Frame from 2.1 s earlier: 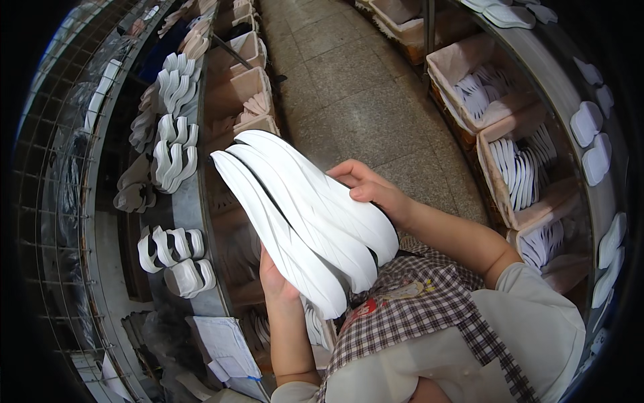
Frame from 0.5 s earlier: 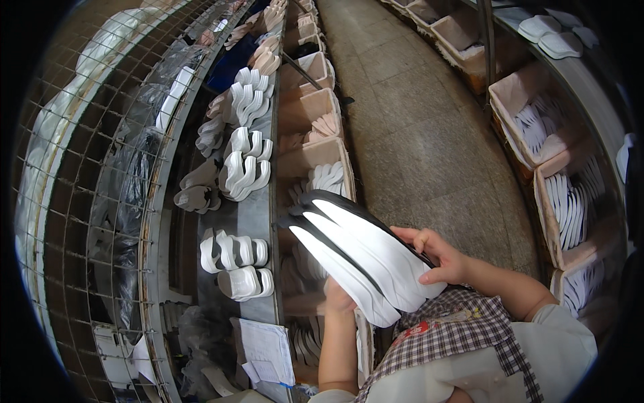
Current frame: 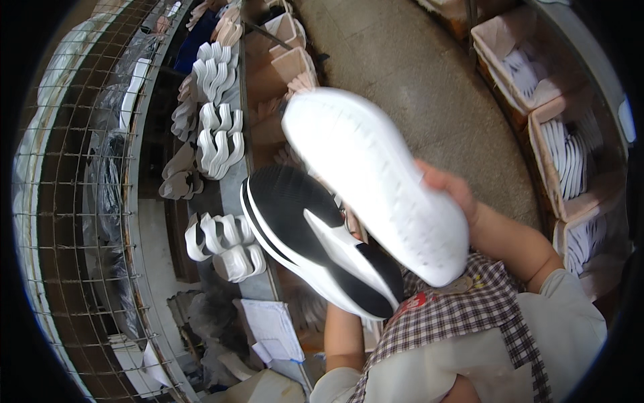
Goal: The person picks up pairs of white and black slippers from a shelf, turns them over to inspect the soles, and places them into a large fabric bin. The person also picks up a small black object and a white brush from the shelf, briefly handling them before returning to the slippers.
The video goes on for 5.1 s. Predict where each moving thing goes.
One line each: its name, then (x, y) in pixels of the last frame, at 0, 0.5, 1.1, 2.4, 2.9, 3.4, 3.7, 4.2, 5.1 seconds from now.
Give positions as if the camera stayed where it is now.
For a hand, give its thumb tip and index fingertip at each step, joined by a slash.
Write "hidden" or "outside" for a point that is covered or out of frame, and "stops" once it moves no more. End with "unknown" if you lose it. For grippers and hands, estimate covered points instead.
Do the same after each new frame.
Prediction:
stack of three white and black soles: (350, 214) (357, 220) (351, 216) (324, 226) (373, 227) (425, 274) (415, 293) (300, 318) (281, 304)
pair of white and black soles: (204, 237) (204, 237) (204, 237) (193, 241) (339, 244) (426, 302) (429, 324) (291, 325) (296, 305)
left hand: (322, 238)/(339, 209) (330, 225)/(350, 195) (298, 235)/(315, 205) (213, 248)/(174, 256) (408, 290)/(371, 297) (377, 311)/(381, 270) (401, 348)/(399, 323) (307, 345)/(301, 350) (295, 324)/(282, 326)
right hand: (426, 180)/(385, 166) (400, 193)/(373, 186) (403, 184)/(376, 190) (329, 209)/(325, 200) (369, 213)/(356, 216) (412, 266)/(414, 277) (415, 294)/(423, 305) (346, 307)/(345, 305) (317, 310)/(315, 301)

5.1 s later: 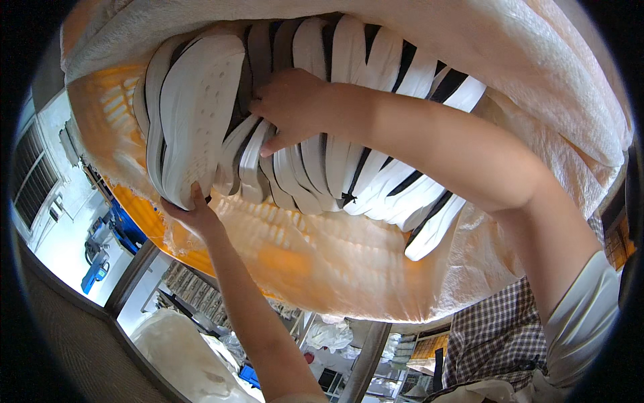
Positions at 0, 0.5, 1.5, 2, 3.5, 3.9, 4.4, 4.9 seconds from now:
stack of three white and black soles: (166, 111) (181, 104) hidden hidden hidden hidden hidden hidden
pair of white and black soles: (203, 116) (233, 99) (532, 177) hidden hidden hidden hidden hidden
left hand: (195, 183)/(162, 190) (217, 165)/(174, 166) (560, 305)/(566, 285) unknown
right hand: (268, 152)/(267, 112) (268, 147)/(258, 104) (619, 273)/(620, 265) unknown

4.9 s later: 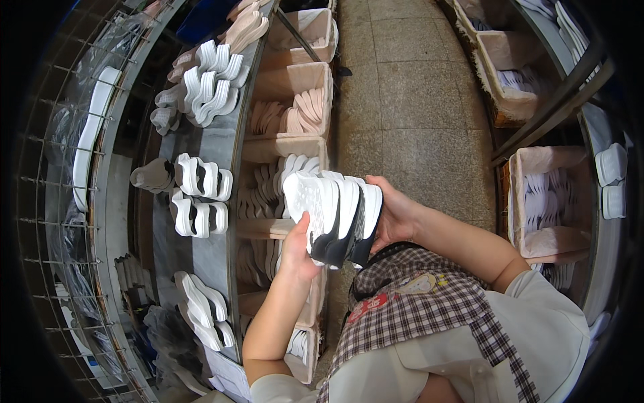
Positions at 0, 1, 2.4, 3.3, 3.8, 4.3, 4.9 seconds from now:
nested white and black soles: (322, 217) (329, 226) (323, 233) (265, 293) (210, 310) (181, 291) (190, 294)
single white and black sole: (364, 222) (362, 230) (361, 237) (278, 277) (224, 298) (200, 275) (185, 261)
left hand: (305, 212)/(328, 207) (311, 221)/(327, 222) (303, 229)/(323, 227) (273, 286)/(278, 273) (204, 306)/(216, 290) (186, 293)/(193, 279) (192, 293)/(197, 274)
right hand: (367, 178)/(343, 207) (372, 190)/(349, 221) (369, 193)/(343, 226) (351, 187)/(326, 220) (339, 187)/(317, 220) (337, 185)/(314, 216) (315, 189)/(292, 220)

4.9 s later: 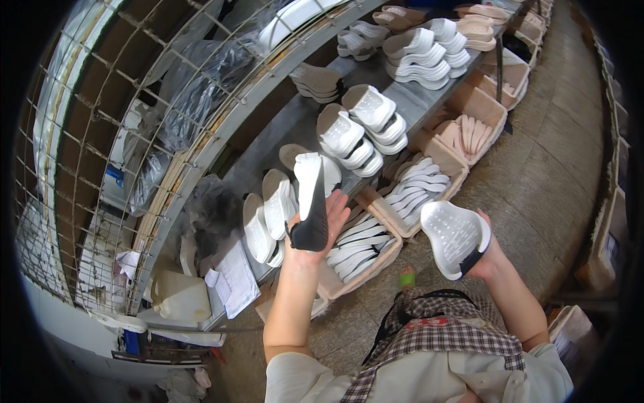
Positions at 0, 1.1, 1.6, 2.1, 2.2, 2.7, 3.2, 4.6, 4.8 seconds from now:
nested white and black soles: (310, 201) (448, 233) (445, 234) (458, 214) (457, 211) (451, 200) (460, 234) (458, 241) (454, 242)
left hand: (312, 202)/(327, 190) (433, 222)/(448, 223) (432, 226)/(448, 227) (445, 222)/(446, 199) (448, 223)/(450, 199) (438, 208)/(446, 196) (460, 236)/(461, 211) (452, 253)/(413, 206) (448, 247)/(411, 203)

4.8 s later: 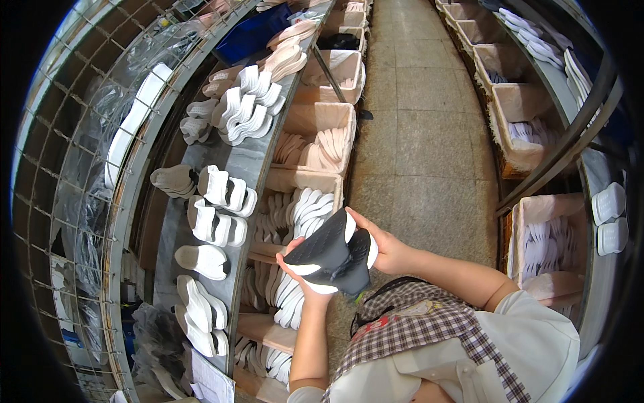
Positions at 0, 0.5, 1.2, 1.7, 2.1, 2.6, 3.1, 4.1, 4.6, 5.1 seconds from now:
nested white and black soles: (332, 254) (336, 258) (336, 260) (334, 258) (303, 262) (325, 226) (310, 230) (337, 224) (356, 225) (360, 229)
stack of three white and black soles: (217, 224) (217, 224) (217, 224) (217, 224) (217, 224) (217, 224) (217, 224) (217, 224) (221, 236) (217, 240)
left hand: (336, 260)/(282, 245) (282, 259)/(303, 241) (303, 261)/(291, 245) (316, 260)/(290, 243) (288, 242)/(304, 224) (304, 241)/(318, 221) (317, 236)/(324, 222) (263, 249)/(239, 238) (190, 219)/(198, 222) (187, 242)/(172, 239)
right hand: (356, 257)/(345, 210) (354, 258)/(348, 213) (357, 259)/(348, 215) (353, 262)/(345, 214) (356, 259)/(334, 224) (398, 217)/(358, 205) (370, 243)/(344, 219) (346, 234)/(345, 218) (373, 227)/(357, 226) (378, 234)/(361, 226)

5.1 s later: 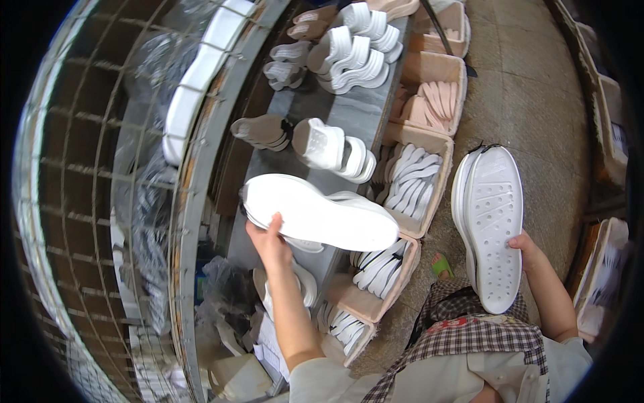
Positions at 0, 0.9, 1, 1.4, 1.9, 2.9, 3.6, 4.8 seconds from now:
nested white and black soles: (490, 227) (548, 257) (528, 262) (525, 262) (512, 290) (428, 338) (443, 308) (432, 296)
stack of three white and black soles: (320, 214) (487, 288) (491, 279) (496, 274) (469, 277) (376, 326) (392, 296) (389, 283)
left hand: (280, 214)/(261, 206) (472, 279)/(428, 254) (479, 275)/(430, 246) (491, 270)/(444, 241) (461, 291)/(410, 264) (370, 338)/(328, 314) (386, 303)/(354, 291) (380, 295)/(349, 285)
right hand: (511, 242)/(488, 220) (563, 292)/(538, 253) (556, 293)/(528, 254) (548, 286)/(516, 250) (518, 313)/(508, 253) (449, 343)/(434, 293) (454, 327)/(443, 272) (447, 311)/(433, 269)

